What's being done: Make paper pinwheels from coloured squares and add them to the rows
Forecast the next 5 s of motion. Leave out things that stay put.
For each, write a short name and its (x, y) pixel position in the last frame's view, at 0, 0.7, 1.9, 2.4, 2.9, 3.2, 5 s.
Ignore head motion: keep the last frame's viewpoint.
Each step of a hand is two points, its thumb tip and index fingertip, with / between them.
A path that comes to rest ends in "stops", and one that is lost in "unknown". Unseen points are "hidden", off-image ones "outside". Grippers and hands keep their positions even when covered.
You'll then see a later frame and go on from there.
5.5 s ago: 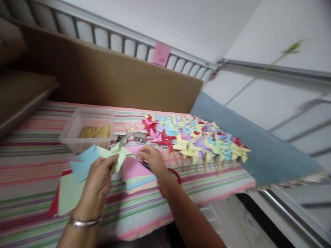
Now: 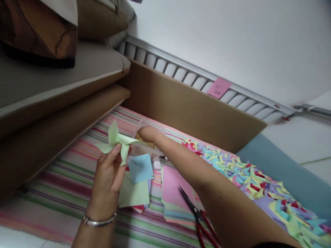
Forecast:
light green paper pinwheel: (118, 142) (213, 197) (216, 185) (216, 184) (216, 185) (216, 185) (245, 210)
wooden stick: hidden (236, 186) (259, 183) (260, 181) (257, 181) hidden outside
left hand: (121, 143)/(118, 142) (203, 192)/(201, 193) (203, 179)/(206, 180) stops
right hand: (141, 136)/(140, 134) (200, 177)/(198, 179) (207, 184)/(202, 180) (208, 184)/(203, 180) (206, 185)/(202, 179) (206, 185)/(202, 178) (235, 235)/(233, 236)

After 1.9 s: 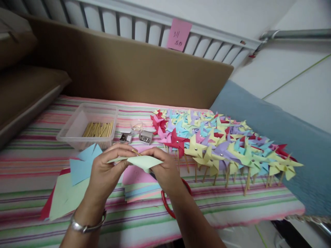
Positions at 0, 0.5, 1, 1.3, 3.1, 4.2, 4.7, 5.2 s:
light green paper pinwheel: (139, 162) (137, 161) (138, 162) (139, 161) (193, 167) (185, 150) stops
wooden stick: (139, 154) (136, 153) (135, 153) hidden (225, 208) (198, 178) (200, 187) (200, 187)
red-handled scissors: (167, 191) (167, 191) (167, 191) (167, 191) (167, 191) (167, 191) (167, 191) (156, 192)
right hand: (146, 159)/(139, 157) (146, 159)/(139, 157) (147, 160)/(138, 156) (147, 160)/(137, 155) (190, 191)/(188, 193) (183, 170)/(183, 167) (188, 179)/(187, 175) (166, 205)/(164, 191)

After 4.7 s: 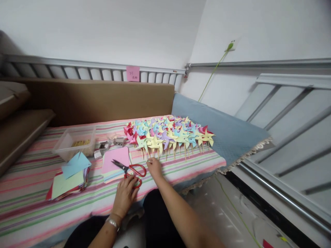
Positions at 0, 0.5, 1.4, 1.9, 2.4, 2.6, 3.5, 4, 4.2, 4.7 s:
red-handled scissors: (128, 169) (126, 171) (130, 162) (129, 164) (119, 169) (117, 170) (119, 171) (118, 170) (118, 170) (117, 166)
light blue paper square: (76, 165) (76, 165) (76, 165) (76, 165) (76, 165) (76, 165) (80, 166) (79, 155) (101, 150) (112, 149)
left hand: (137, 187)/(138, 178) (121, 183)/(119, 175) unknown
right hand: (148, 161)/(149, 159) (132, 176)/(130, 169) (133, 167)/(134, 162) (133, 169)/(134, 164) (125, 174)/(124, 166) (124, 175)/(122, 168) (124, 175)/(123, 172) (125, 177)/(122, 170) (124, 166)/(124, 162) (116, 146)/(117, 145)

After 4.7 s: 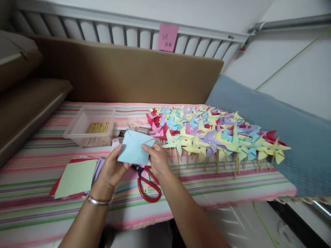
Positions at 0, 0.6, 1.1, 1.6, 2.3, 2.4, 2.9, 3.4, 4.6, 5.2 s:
red-handled scissors: (141, 172) (141, 172) (139, 172) (145, 164) (139, 176) (138, 175) (137, 174) (138, 173) (162, 150) (160, 152)
light blue paper square: (136, 147) (130, 145) (107, 142) (102, 139) (106, 137) (107, 137) (112, 138) (112, 139) (133, 153) (137, 147)
left hand: (125, 145)/(128, 142) (131, 144)/(126, 138) (107, 141)/(105, 136) (103, 139)/(99, 135) (106, 137)/(103, 133) (107, 137)/(104, 133) (112, 138)/(110, 134) (112, 138)/(110, 134) (135, 149)/(136, 144) (139, 148)/(138, 146)
right hand: (142, 145)/(142, 142) (139, 151)/(138, 147) (147, 181)/(140, 166) (149, 169)/(150, 155) (133, 178)/(133, 179) (132, 178)/(132, 181) (130, 178)/(131, 180) (129, 178)/(132, 179) (153, 156)/(155, 148) (151, 158)/(153, 149)

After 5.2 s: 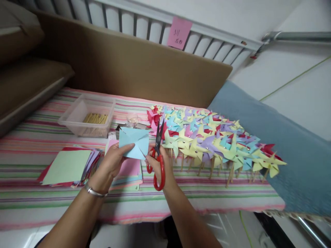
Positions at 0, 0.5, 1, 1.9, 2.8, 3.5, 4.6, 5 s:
red-handled scissors: (157, 151) (141, 170) (138, 171) (139, 172) (163, 155) (167, 150) (142, 172) (143, 173)
light blue paper square: (134, 143) (111, 136) (112, 137) (114, 138) (126, 149) (148, 151) (115, 143) (116, 144)
left hand: (135, 144)/(135, 142) (114, 138)/(112, 132) (113, 138)/(112, 132) (115, 139)/(116, 133) (124, 151)/(125, 150) (147, 150)/(148, 149) (119, 143)/(118, 139) (120, 144)/(119, 139)
right hand: (147, 156)/(149, 147) (132, 175)/(132, 172) (129, 178)/(130, 176) (130, 175)/(131, 177) (151, 160)/(153, 145) (156, 153)/(159, 143) (135, 178)/(134, 179) (135, 179)/(135, 181)

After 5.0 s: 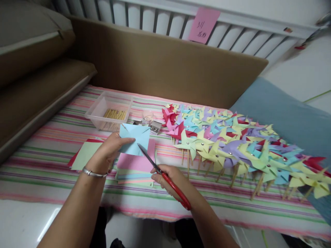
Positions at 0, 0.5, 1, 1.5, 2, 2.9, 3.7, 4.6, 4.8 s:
red-handled scissors: (159, 171) (160, 171) (159, 170) (159, 170) (169, 171) (184, 147) (157, 167) (156, 170) (156, 170)
light blue paper square: (134, 139) (134, 139) (136, 140) (136, 140) (129, 137) (160, 148) (130, 134) (132, 138) (131, 139)
left hand: (139, 140)/(137, 135) (139, 139)/(137, 136) (140, 140)/(138, 137) (139, 140)/(137, 136) (132, 138)/(132, 132) (158, 143)/(159, 141) (134, 136)/(133, 131) (134, 139)/(135, 134) (134, 139)/(135, 135)
right hand: (152, 176)/(151, 178) (150, 175)/(152, 176) (151, 175)/(153, 177) (150, 174)/(152, 177) (165, 177)/(164, 176) (172, 150)/(175, 141) (149, 171)/(147, 167) (149, 174)/(148, 175) (148, 174)/(148, 175)

